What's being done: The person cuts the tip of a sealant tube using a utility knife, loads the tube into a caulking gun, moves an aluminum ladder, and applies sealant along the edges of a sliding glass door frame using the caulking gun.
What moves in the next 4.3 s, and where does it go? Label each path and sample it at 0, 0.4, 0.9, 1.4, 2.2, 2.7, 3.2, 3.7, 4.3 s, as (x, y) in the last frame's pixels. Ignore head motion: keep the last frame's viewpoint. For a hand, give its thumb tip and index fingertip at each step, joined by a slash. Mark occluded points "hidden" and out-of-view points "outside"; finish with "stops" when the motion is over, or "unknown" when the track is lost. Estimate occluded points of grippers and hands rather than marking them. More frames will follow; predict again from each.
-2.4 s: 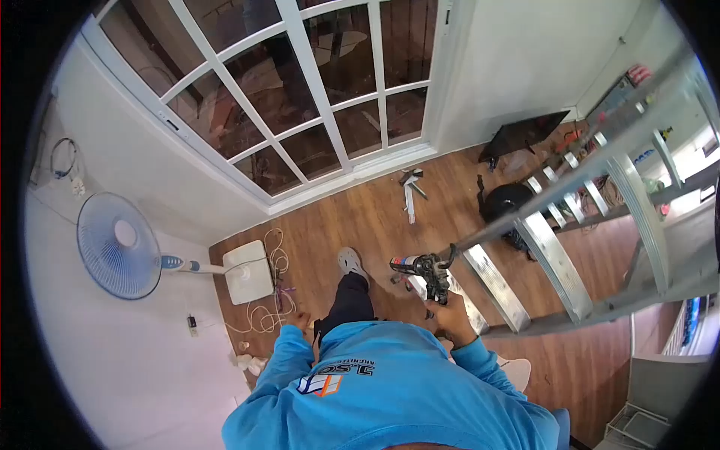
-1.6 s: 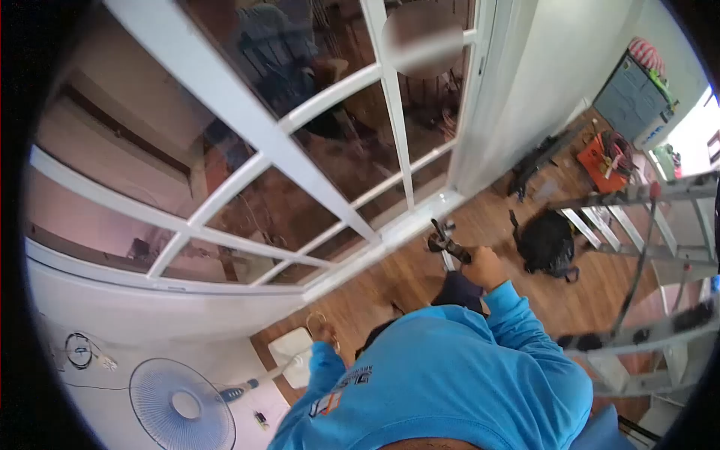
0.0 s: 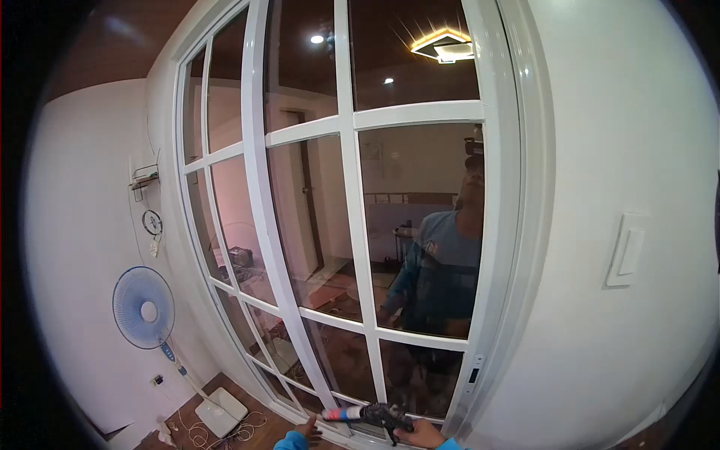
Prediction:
black caulking gun with sealant tube: (369, 415) (365, 351) (343, 180) (461, 123) (548, 101) (539, 118) (550, 144) (569, 195) (469, 335)
left hand: (315, 417)/(319, 428) (273, 331)/(290, 316) (258, 119)/(290, 125) (362, 61)/(381, 74) (412, 39)/(426, 50) (400, 48)/(408, 58) (407, 63)/(426, 72) (410, 138)/(427, 130) (536, 339)/(511, 296)
right hand: (398, 429)/(401, 422) (417, 415)/(417, 392) (455, 404)/(454, 294) (574, 369)/(525, 261) (641, 281)/(583, 186) (656, 221)/(600, 195) (661, 252)/(612, 221) (648, 261)/(595, 267) (493, 384)/(488, 387)

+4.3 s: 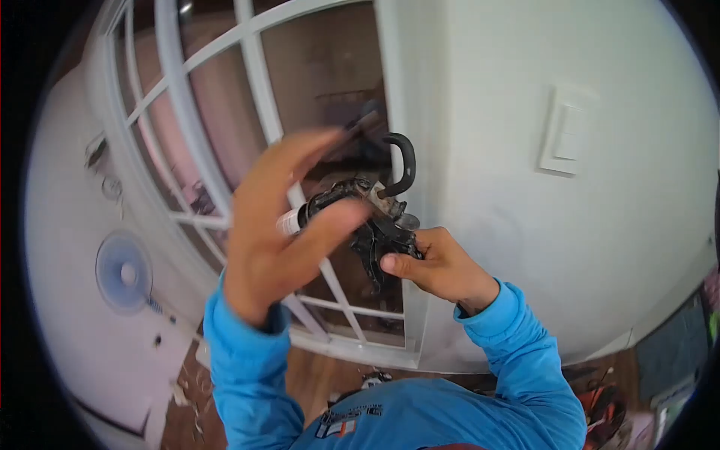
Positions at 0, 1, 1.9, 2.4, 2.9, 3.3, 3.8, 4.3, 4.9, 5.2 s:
black caulking gun with sealant tube: (354, 208) (312, 251) outside hidden hidden hidden hidden hidden hidden hidden
left hand: (358, 196)/(337, 148) (398, 180)/(375, 151) outside (218, 13)/(234, 22) (225, 100)/(228, 104) (226, 103)/(227, 105) (228, 106)/(230, 108) (229, 107)/(230, 109) (231, 109)/(233, 112) (236, 115)/(237, 117)
right hand: (383, 264)/(388, 270) (353, 274)/(353, 271) (569, 229)/(474, 78) unknown

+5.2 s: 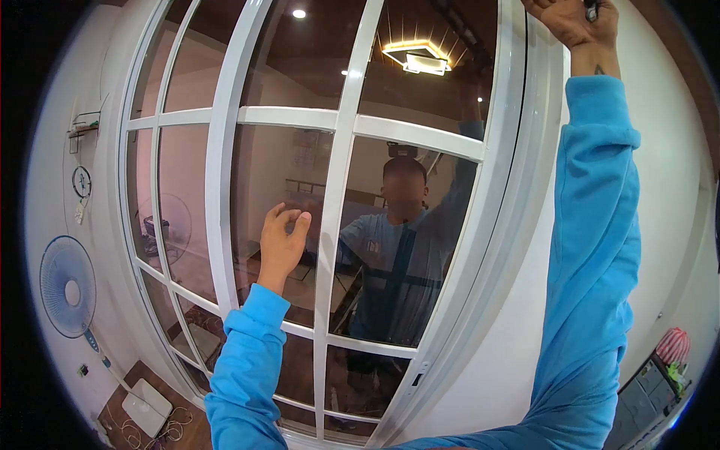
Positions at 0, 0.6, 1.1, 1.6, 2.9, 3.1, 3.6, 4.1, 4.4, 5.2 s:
black caulking gun with sealant tube: (591, 8) (588, 42) (585, 96) (562, 131) (522, 166) (523, 167) (526, 163) (529, 168) (521, 201) (413, 356)
left hand: (306, 217)/(297, 215) (307, 245)/(300, 242) (314, 260)/(309, 255) (337, 263)/(331, 258) (430, 101)/(443, 112) (430, 102)/(444, 114) (434, 101)/(444, 111) (432, 105)/(443, 122) (430, 135)/(431, 138) (301, 332)/(309, 276)
right hand: outside (601, 58)/(559, 27) (605, 164)/(550, 99) (587, 257)/(551, 173) (584, 305)/(547, 230) (588, 299)/(549, 227) (601, 275)/(552, 214) (606, 278)/(556, 220) (589, 320)/(558, 265) (444, 402)/(434, 398)

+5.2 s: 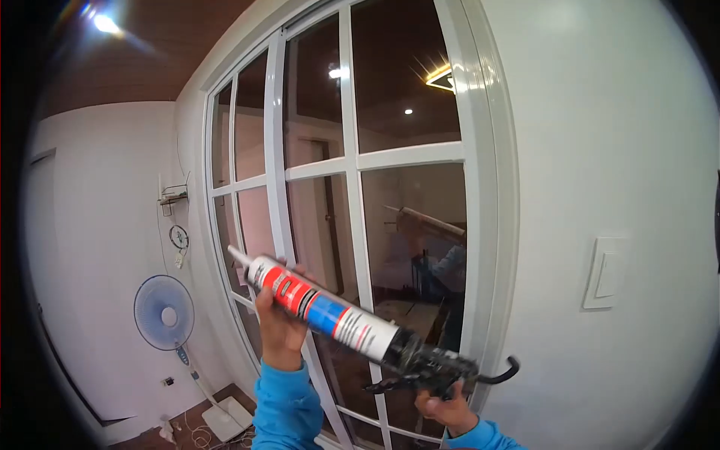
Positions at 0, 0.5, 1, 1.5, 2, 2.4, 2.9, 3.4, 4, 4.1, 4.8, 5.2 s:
black caulking gun with sealant tube: (369, 335) outside outside (298, 441) (290, 442) (286, 444) (299, 449) outside (303, 449) (304, 448) (298, 447) (287, 424)
white-framed sliding glass door panel: (366, 298) (366, 298) (366, 298) (366, 298) (366, 298) (366, 298) (366, 298) (366, 298) (366, 324) (362, 322) (329, 322) (316, 321)
left hand: (262, 285)/(283, 262) outside outside (256, 421)/(270, 428) (247, 408)/(260, 416) (242, 419)/(254, 422) (247, 419)/(259, 421) (245, 422)/(260, 427) (250, 418)/(263, 423) (250, 418)/(264, 425) (247, 405)/(253, 413) (259, 396)/(252, 397)
right hand: (424, 401)/(418, 395) outside outside (329, 441)/(339, 434) (387, 434)/(399, 428) (435, 404)/(441, 403) (436, 408)/(442, 406) (434, 411)/(440, 413) (424, 407)/(435, 411) (421, 408)/(432, 411) (375, 405)/(385, 398) (359, 396)/(365, 389)

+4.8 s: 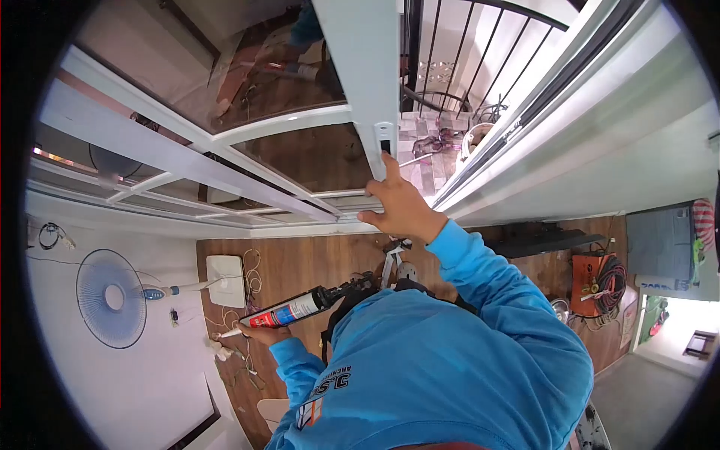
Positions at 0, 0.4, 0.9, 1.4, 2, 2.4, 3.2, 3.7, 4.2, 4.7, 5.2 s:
black caulking gun with sealant tube: (309, 303) (286, 309) (285, 307) (299, 279) (364, 263) (487, 365) (495, 407) stops
white-framed sliding glass door panel: (208, 137) (190, 149) (175, 156) (188, 158) stops
left hand: (235, 323)/(244, 312) (235, 325)/(229, 320) (239, 325)/(234, 316) (227, 295)/(232, 278) (309, 238)/(327, 232) (333, 237)/(336, 248) (297, 260)/(297, 267) (281, 299)/(284, 300) (332, 377)/(340, 379) (341, 388)/(348, 383) (326, 347)/(331, 338)
right hand: (368, 216)/(373, 195) (335, 212)/(336, 195) (308, 215)/(305, 196) (391, 272)/(395, 261) (396, 297)/(403, 282) (479, 385)/(471, 387) (483, 399)/(480, 388) (392, 237)/(394, 234) (255, 294)/(257, 286) (229, 309)/(229, 304) (220, 322)/(220, 319)

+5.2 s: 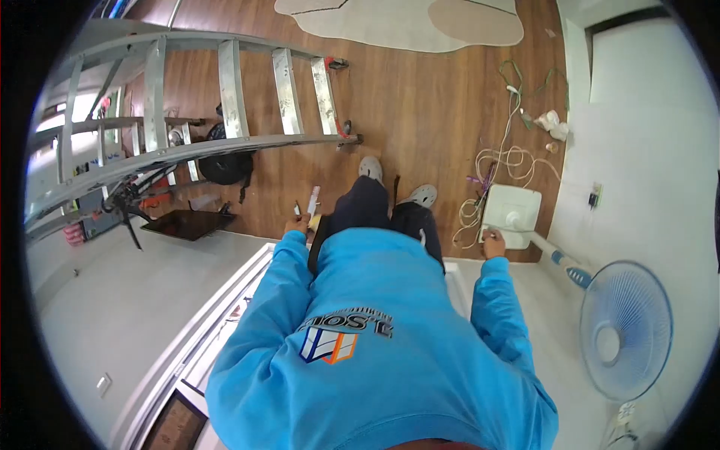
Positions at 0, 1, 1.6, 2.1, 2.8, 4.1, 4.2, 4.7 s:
black and yellow utility knife: (347, 127) (365, 110) (310, 186) (250, 212) hidden hidden hidden hidden
left hand: (307, 211)/(307, 216) (366, 115)/(362, 109) (313, 203)/(305, 207) (271, 311)/(275, 309) (289, 330)/(294, 325) (373, 380)/(374, 375) (378, 383)/(379, 378) (405, 385)/(402, 381)
right hand: (483, 230)/(486, 229) (456, 210)/(461, 210) (327, 182)/(333, 193) (253, 213)/(259, 206) (186, 240)/(187, 239) (272, 374)/(272, 370) (286, 380)/(286, 377) (339, 404)/(337, 401)

